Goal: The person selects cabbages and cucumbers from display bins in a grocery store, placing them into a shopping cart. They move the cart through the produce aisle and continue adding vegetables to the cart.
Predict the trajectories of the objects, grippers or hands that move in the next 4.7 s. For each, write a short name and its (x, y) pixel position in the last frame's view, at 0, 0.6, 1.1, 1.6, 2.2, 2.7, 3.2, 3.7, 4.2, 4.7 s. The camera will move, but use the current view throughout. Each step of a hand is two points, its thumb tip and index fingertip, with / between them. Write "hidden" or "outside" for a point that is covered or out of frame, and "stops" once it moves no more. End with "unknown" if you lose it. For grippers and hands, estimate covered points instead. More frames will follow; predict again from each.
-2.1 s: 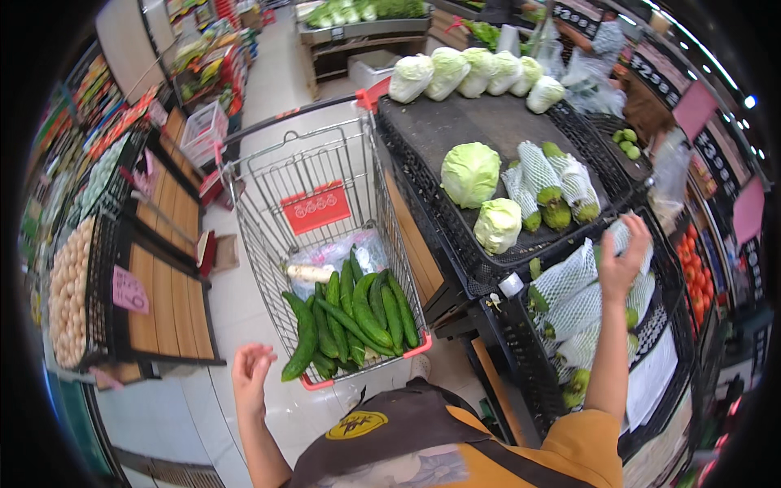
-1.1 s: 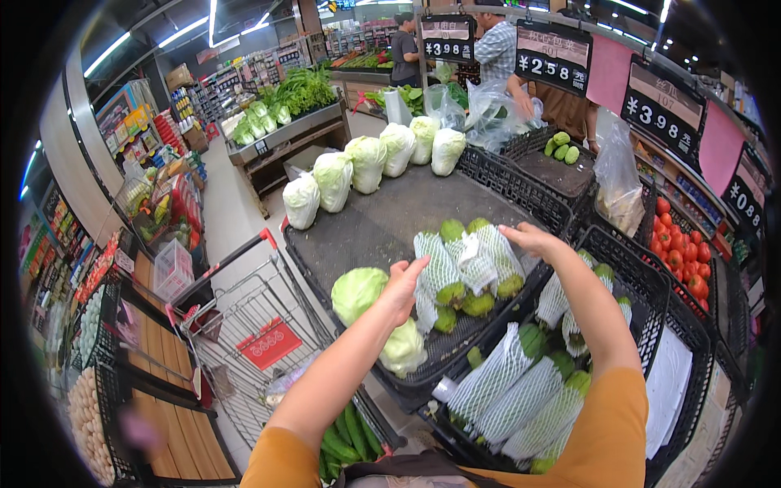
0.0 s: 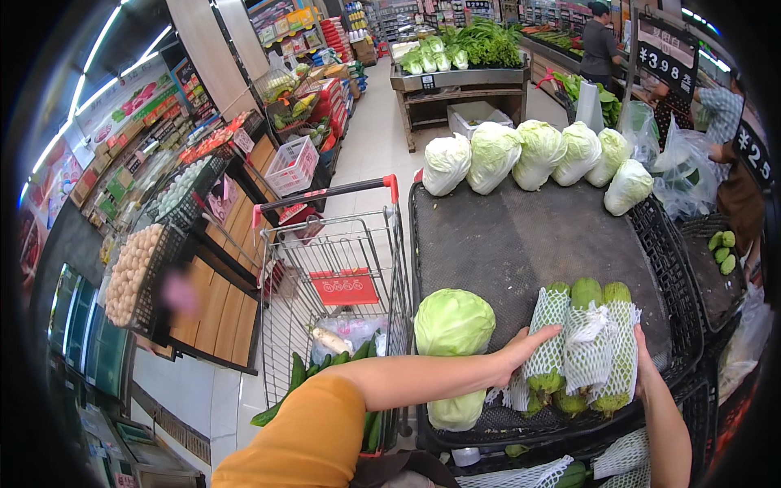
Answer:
bunch of green gourds in white foam nets: (583, 345) (585, 335) (578, 305) (217, 326) (160, 343) (177, 268) (231, 188) (290, 124) (323, 90) (334, 78)
left hand: (555, 329)/(534, 336) (554, 314)/(561, 323) (474, 319)/(522, 304) (179, 362)/(207, 346) (142, 365)/(158, 358) (157, 285)/(175, 283) (213, 201)/(226, 199) (273, 131)/(286, 130) (307, 97)/(318, 98) (320, 84)/(328, 85)
right hand: (638, 323)/(604, 335) (650, 311)/(617, 323) (690, 265)/(654, 250) (159, 303)/(220, 245) (127, 324)/(149, 297) (149, 245)/(178, 225) (213, 165)/(241, 152) (281, 103)/(306, 97) (318, 71)/(335, 69) (330, 62)/(344, 63)

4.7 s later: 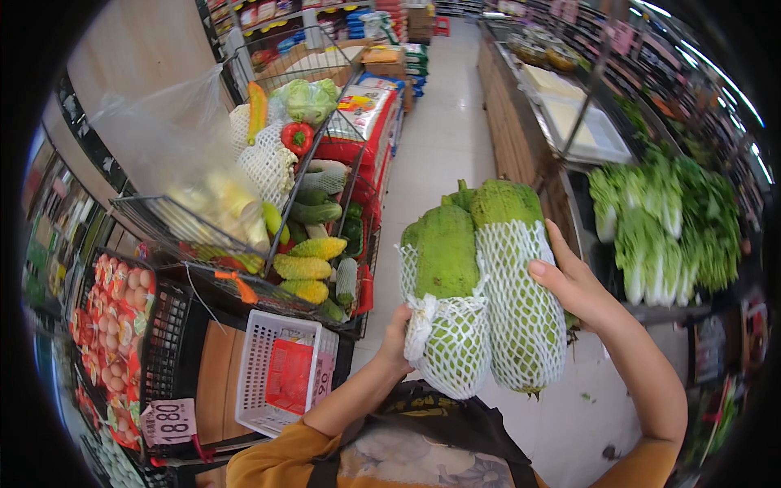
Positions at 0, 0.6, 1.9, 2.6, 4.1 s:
bunch of green gourds in white foam nets: (480, 288) (367, 181) (360, 201) (358, 198) hidden
left hand: (409, 299)/(441, 298) (339, 204)/(355, 203) (318, 240)/(322, 243) (362, 204)/(343, 241) (471, 453)/(475, 453)
right hand: (530, 264)/(548, 229) (374, 143)/(383, 151) (344, 171)/(341, 181) (364, 171)/(355, 170) unknown

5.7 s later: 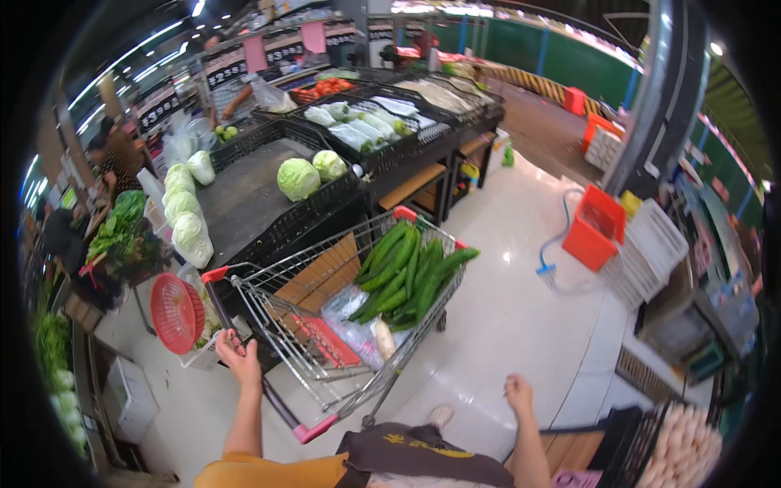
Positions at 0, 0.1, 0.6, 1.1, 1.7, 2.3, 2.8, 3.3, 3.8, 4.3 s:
red-trimmed shopping cart with cucumbers: (356, 311) (363, 303) (372, 288) (346, 290) (346, 290) (382, 282) (394, 279) (412, 260) (447, 251) (519, 256)
left hand: (251, 342)/(226, 330) (255, 339)/(229, 328) (254, 340)/(232, 327) (235, 333)/(234, 331) unknown
right hand: (507, 382)/(507, 378) (502, 381)/(502, 377) (509, 363)/(508, 360) (484, 307)/(480, 306) (391, 340)/(386, 338) (465, 331)/(455, 313) (479, 327)/(470, 323) (459, 288)/(448, 282) (509, 273)/(503, 269) (584, 284)/(581, 281)

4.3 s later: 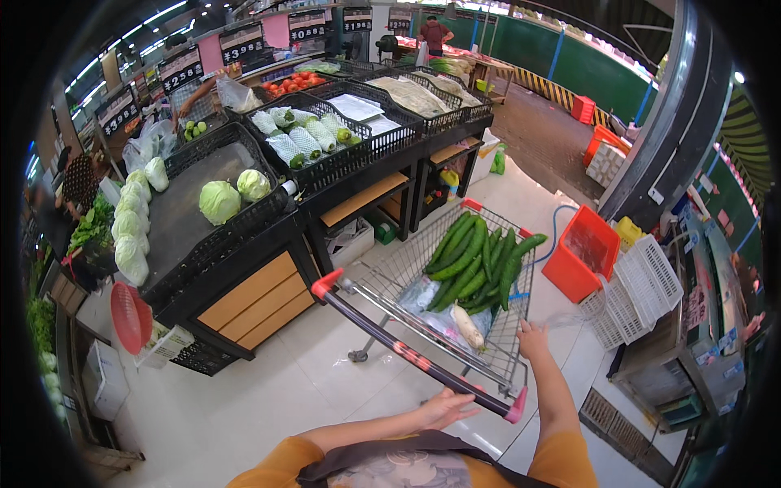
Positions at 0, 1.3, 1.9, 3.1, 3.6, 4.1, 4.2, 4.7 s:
red-trimmed shopping cart with cucumbers: (449, 299) (540, 351) (540, 365) (524, 349) hidden hidden hidden hidden
left hand: (469, 397)/(470, 384) (529, 422)/(521, 415) (467, 426)/(454, 426) (495, 429)/(510, 420) (160, 371)/(175, 352) unknown
right hand: (519, 340)/(518, 334) (589, 421)/(587, 432) (519, 471)/(537, 477) (562, 419)/(568, 418) (269, 371)/(271, 369) (159, 372)/(160, 371) (132, 374)/(132, 373) (90, 362)/(90, 361)

